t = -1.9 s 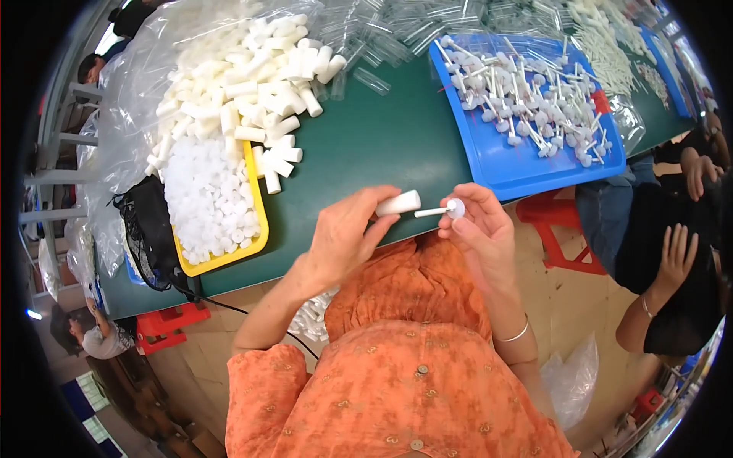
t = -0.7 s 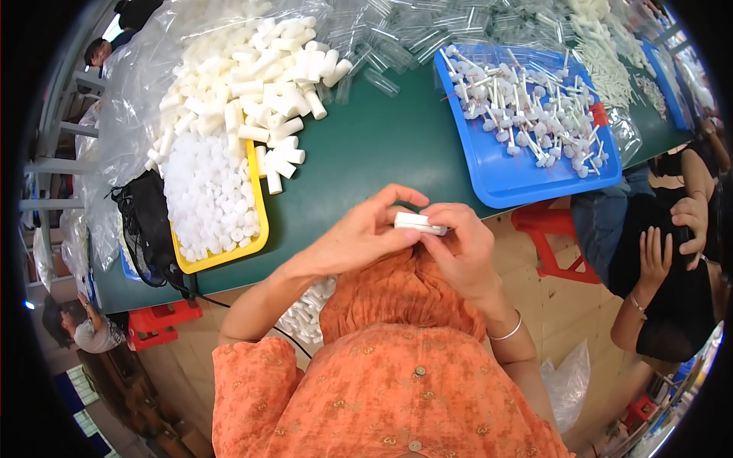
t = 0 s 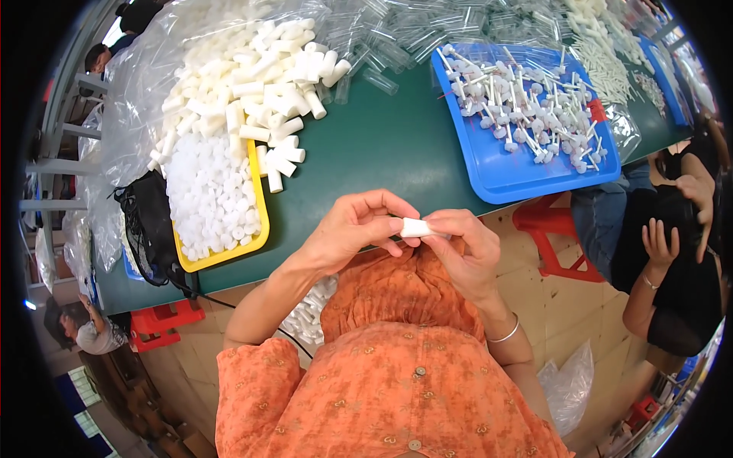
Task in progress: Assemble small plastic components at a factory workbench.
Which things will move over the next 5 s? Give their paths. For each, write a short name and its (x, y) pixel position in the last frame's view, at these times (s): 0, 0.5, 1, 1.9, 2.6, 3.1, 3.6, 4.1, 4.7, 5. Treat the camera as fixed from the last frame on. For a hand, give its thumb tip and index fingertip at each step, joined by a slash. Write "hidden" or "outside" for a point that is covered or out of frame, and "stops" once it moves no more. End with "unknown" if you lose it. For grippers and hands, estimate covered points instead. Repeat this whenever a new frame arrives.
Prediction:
white foam cylinder: (415, 228) (428, 220) (446, 217) (410, 246) (417, 264) (437, 255) (433, 260) (426, 278) (382, 295) hidden
white stem with round cap: (435, 234) (447, 228) (466, 227) (422, 245) (424, 252) (438, 240) (432, 243) (425, 259) (385, 279) hidden
clear plastic tube: (380, 81) (379, 85) (420, 227) (403, 251) (416, 272) (435, 252) (431, 256) (423, 282) (379, 299) hidden
left hand: (402, 221)/(411, 216) (371, 100)/(384, 90) (417, 228)/(423, 212) (405, 247)/(414, 244) (420, 258)/(428, 258) (426, 237)/(444, 239) (422, 242)/(437, 244) (418, 261)/(430, 260) (376, 282)/(385, 276) (295, 310)/(291, 299)
right hand: (426, 238)/(430, 225) (433, 231)/(436, 216) (457, 228)/(455, 209) (430, 252)/(428, 238) (445, 264)/(442, 250) (450, 238)/(433, 255) (444, 246)/(430, 263) (430, 294)/(434, 251) (434, 279)/(444, 238) (515, 146)/(531, 144)

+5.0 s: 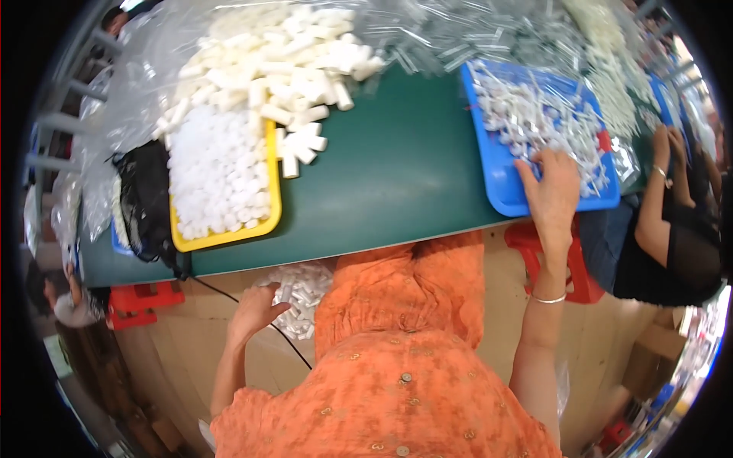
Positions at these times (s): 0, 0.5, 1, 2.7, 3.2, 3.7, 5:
white foam cylinder: hidden hidden hidden (423, 230) (416, 215) (414, 220) (418, 255)
white stem with round cap: hidden (528, 170) (547, 180) (440, 235) (429, 226) (431, 230) (430, 256)
left hand: (288, 303)/(285, 292) (297, 158)/(308, 141) (292, 154)/(305, 138) (413, 242)/(426, 216) (413, 223)/(425, 209) (392, 70)/(399, 66) (413, 251)/(414, 255)
right hand: (525, 162)/(540, 162) (528, 180)/(540, 170) (543, 187)/(552, 179) (436, 245)/(436, 219) (434, 233)/(440, 217) (421, 228)/(426, 214) (433, 260)/(431, 245)

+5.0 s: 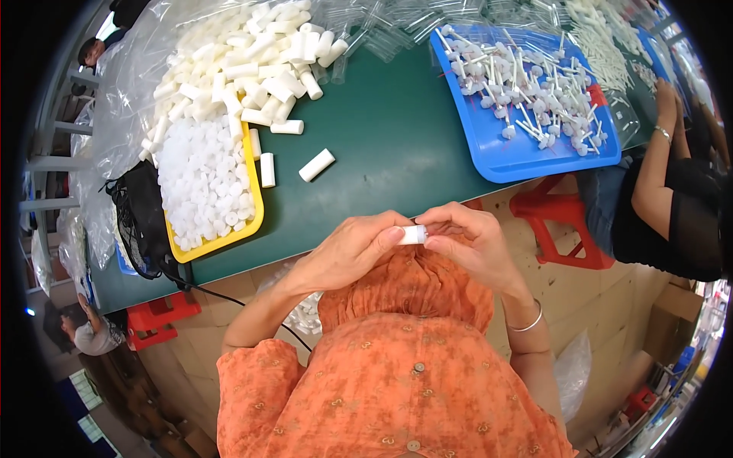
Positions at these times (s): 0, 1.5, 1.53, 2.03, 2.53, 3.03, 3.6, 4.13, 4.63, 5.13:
white foam cylinder: (409, 235) (441, 235) (441, 236) (425, 253) (429, 265) hidden hidden hidden hidden hidden
white stem with round cap: (421, 235) (435, 219) (435, 220) (424, 232) (434, 246) hidden hidden hidden hidden hidden
clear plastic tube: (407, 236) (441, 235) (441, 236) (425, 253) (429, 265) hidden hidden hidden hidden hidden
white foam cylinder: (316, 165) (316, 165) (316, 165) (316, 165) (316, 165) (316, 165) (367, 175) (410, 184) (406, 177) (411, 187)
white stem with round cap: hidden hidden hidden hidden hidden hidden (488, 176) (434, 177) (431, 181) (428, 193)
left hand: (402, 232)/(406, 235) (423, 221)/(439, 220) (423, 220)/(440, 220) (415, 231)/(432, 235) (427, 245)/(439, 254) (299, 297)/(297, 287) (356, 189)/(360, 174) (391, 182)/(405, 180) (382, 174)/(399, 165) (386, 194)/(398, 180)
right hand: (425, 239)/(421, 223) (450, 222)/(433, 241) (450, 221)/(432, 240) (431, 272)/(438, 226) (426, 285)/(436, 239) (512, 127)/(529, 131) (487, 180)/(480, 159) (453, 191)/(449, 172) (444, 189)/(437, 170) (439, 199)/(437, 177)

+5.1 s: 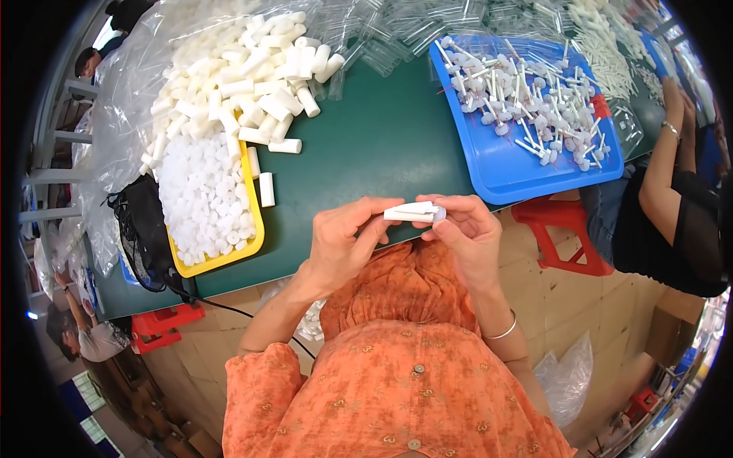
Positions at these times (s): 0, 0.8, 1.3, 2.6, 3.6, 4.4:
white foam cylinder: (409, 211) (409, 198) (452, 199) (400, 271) (430, 253) (428, 282)
white stem with round cap: (426, 215) (430, 207) hidden (408, 267) (428, 237) (425, 259)
clear plastic tube: hidden hidden (404, 169) (398, 269) (430, 253) (427, 280)
left hand: (384, 215)/(396, 201) (372, 107)/(385, 94) (397, 175)/(401, 154) (398, 267)/(399, 269) (420, 234)/(438, 232) (415, 257)/(428, 255)
right hand: (437, 222)/(435, 198) (415, 210)/(422, 194) (453, 211)/(457, 191) (412, 273)/(413, 265) (442, 243)/(425, 261) (429, 299)/(436, 256)

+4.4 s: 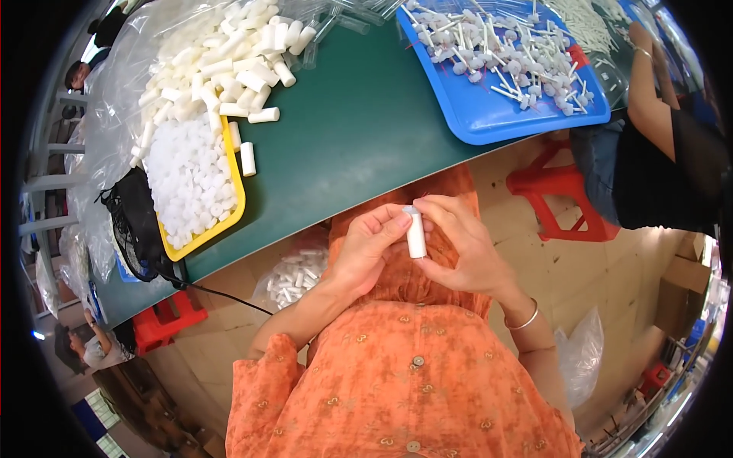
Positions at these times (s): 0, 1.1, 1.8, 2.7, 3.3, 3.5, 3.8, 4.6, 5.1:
white foam cylinder: (247, 159) (247, 159) (376, 167) (378, 178) (384, 160) (382, 170) (379, 180) (398, 182) (377, 205)
white stem with round cap: hidden (530, 99) (418, 153) (399, 179) (406, 170) (404, 178) (401, 186) (397, 195) (395, 201)
clear plastic tube: hidden hidden hidden hidden hidden hidden hidden (373, 187) (377, 205)
left hand: (401, 211)/(416, 211) (285, 260)/(278, 253) (368, 180)/(362, 157) (374, 191)/(378, 170) (387, 69)/(388, 55) (413, 50)/(398, 14) (395, 43)/(384, 28) (380, 194)/(393, 174) (382, 210)/(391, 206)
right hand: (420, 258)/(420, 206) (534, 110)/(539, 97) (434, 154)/(425, 136) (405, 190)/(406, 168) (399, 174)/(402, 161) (397, 181)/(398, 168) (396, 187)/(397, 177) (423, 192)/(406, 175) (402, 207)/(402, 194)

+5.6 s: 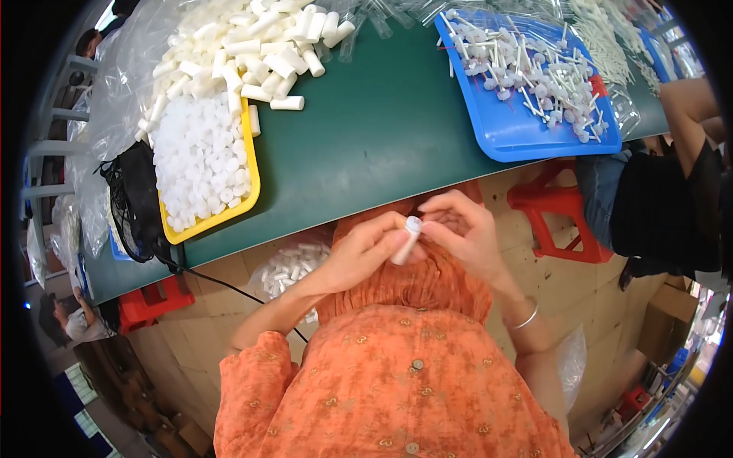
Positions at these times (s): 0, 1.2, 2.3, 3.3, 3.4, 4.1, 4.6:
white foam cylinder: (405, 244) (435, 218) (425, 242) hidden hidden hidden hidden
white stem with round cap: (412, 226) (431, 199) (432, 221) hidden hidden hidden hidden
clear plastic tube: (405, 244) (435, 218) (425, 242) hidden hidden hidden hidden
white foam cylinder: hidden hidden hidden hidden hidden (430, 186) (427, 223)
white stem with round cap: hidden hidden hidden (556, 124) (554, 129) (453, 183) (438, 232)
white foam cylinder: (287, 103) (287, 103) (287, 103) (288, 106) (297, 105) (316, 92) (316, 92)
left hand: (407, 230)/(415, 241) (421, 194)/(440, 198) (431, 223)/(433, 231) (287, 117)/(293, 104) (294, 118)/(299, 104) (419, 198)/(422, 181) (419, 235)/(423, 227)
right hand: (415, 237)/(416, 228) (443, 203)/(426, 221) (421, 259)/(447, 204) (561, 137)/(564, 124) (556, 140)/(560, 125) (468, 189)/(461, 170) (452, 236)/(456, 224)

